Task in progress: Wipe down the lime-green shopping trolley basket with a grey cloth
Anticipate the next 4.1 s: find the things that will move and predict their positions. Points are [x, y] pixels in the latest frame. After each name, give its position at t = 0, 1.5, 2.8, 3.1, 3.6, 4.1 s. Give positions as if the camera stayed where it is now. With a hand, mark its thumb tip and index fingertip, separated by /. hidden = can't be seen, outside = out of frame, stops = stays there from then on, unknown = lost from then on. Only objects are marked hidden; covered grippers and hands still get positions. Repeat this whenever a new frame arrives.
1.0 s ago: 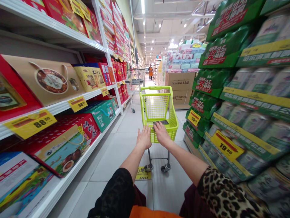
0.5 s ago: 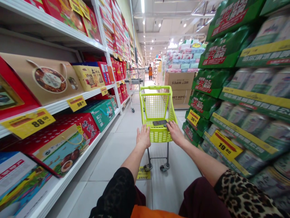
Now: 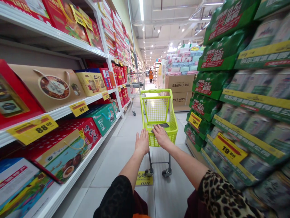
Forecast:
grey cloth: [155, 128] [167, 127] [157, 134] [151, 135] [149, 131] [151, 132]
left hand: [146, 145]/[148, 131] [146, 146]/[148, 131] [156, 134]/[158, 129] [151, 134]/[154, 130] [146, 133]/[150, 128] [149, 134]/[152, 129]
right hand: [158, 134]/[153, 129] [170, 132]/[165, 127] [165, 138]/[164, 129] [164, 139]/[163, 130] [165, 141]/[163, 131] [167, 143]/[163, 132]

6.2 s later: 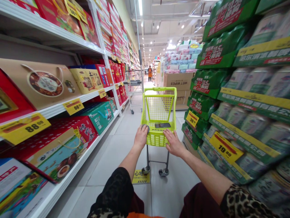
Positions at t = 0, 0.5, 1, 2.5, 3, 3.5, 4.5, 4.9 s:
grey cloth: [146, 129] [147, 129] [155, 132] [170, 130] [170, 129] [151, 144] [149, 142] [152, 141]
left hand: [145, 132]/[149, 128] [147, 132]/[151, 127] [156, 139]/[154, 126] [150, 145]/[154, 131] [152, 143]/[155, 129] [149, 142]/[155, 141] [145, 156]/[142, 144] [150, 156]/[146, 143]
right hand: [168, 144]/[163, 132] [167, 140]/[165, 130] [156, 135]/[152, 126] [174, 135]/[167, 132] [176, 135]/[169, 129] [153, 153]/[148, 145] [151, 150]/[146, 149] [153, 150]/[149, 148]

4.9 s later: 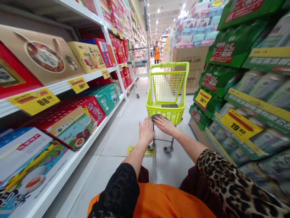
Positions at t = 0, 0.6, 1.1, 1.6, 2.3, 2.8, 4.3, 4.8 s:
grey cloth: [156, 117] [159, 115] [163, 118] [167, 123] [172, 120] [175, 113] [157, 113] [155, 117]
left hand: [154, 131]/[150, 119] [157, 130]/[153, 119] [160, 131]/[156, 119] [164, 133]/[161, 120] [168, 133]/[165, 120] [171, 131]/[167, 118] unknown
right hand: [158, 126]/[153, 124] [161, 123]/[156, 121] [166, 126]/[160, 124] [169, 130]/[164, 128] [176, 128]/[170, 125] [181, 121]/[173, 117] [159, 120]/[153, 118] [155, 124]/[150, 123]

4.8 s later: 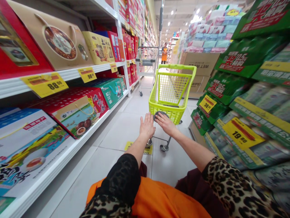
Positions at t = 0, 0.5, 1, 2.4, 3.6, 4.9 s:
grey cloth: [159, 115] [160, 118] [155, 111] [156, 114] [167, 120] [168, 105]
right hand: [159, 122]/[154, 120] [159, 125]/[155, 123] [153, 119]/[150, 118] [160, 119]/[154, 115] [171, 127]/[165, 123] [169, 113]/[164, 107]

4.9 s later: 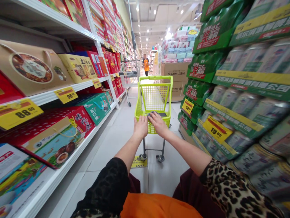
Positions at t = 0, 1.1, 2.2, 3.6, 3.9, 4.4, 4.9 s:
lime-green shopping trolley: [154, 109] [150, 112] [138, 112] [134, 113] stops
grey cloth: [151, 115] [173, 112] [165, 115] [153, 109] [152, 109] [154, 109] [146, 108]
left hand: [146, 125]/[147, 116] [155, 132]/[158, 121] [148, 122]/[152, 111] [136, 122]/[139, 109] stops
right hand: [154, 122]/[148, 118] [176, 119]/[169, 113] [169, 119]/[163, 114] [155, 112]/[149, 107] [153, 113]/[148, 108] [156, 113]/[152, 109] [149, 112]/[145, 108]

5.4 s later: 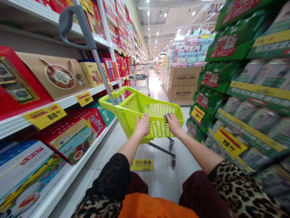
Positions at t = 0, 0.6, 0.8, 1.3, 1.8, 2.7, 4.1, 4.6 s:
grey cloth: [168, 116] [163, 119] [164, 118] [153, 119] [144, 116] [142, 117] [150, 118] [142, 116]
left hand: [146, 129]/[149, 117] [162, 122]/[163, 114] [165, 120]/[163, 118] [153, 118]/[155, 116] [146, 117]/[149, 114] [142, 116]/[144, 112] [150, 117]/[151, 113] [142, 116]/[144, 111]
right hand: [170, 121]/[165, 115] [165, 125]/[163, 112] [169, 125]/[167, 115] [167, 128]/[166, 117] [163, 128]/[162, 117] [164, 128]/[162, 117] [167, 128]/[164, 117] [170, 128]/[168, 117]

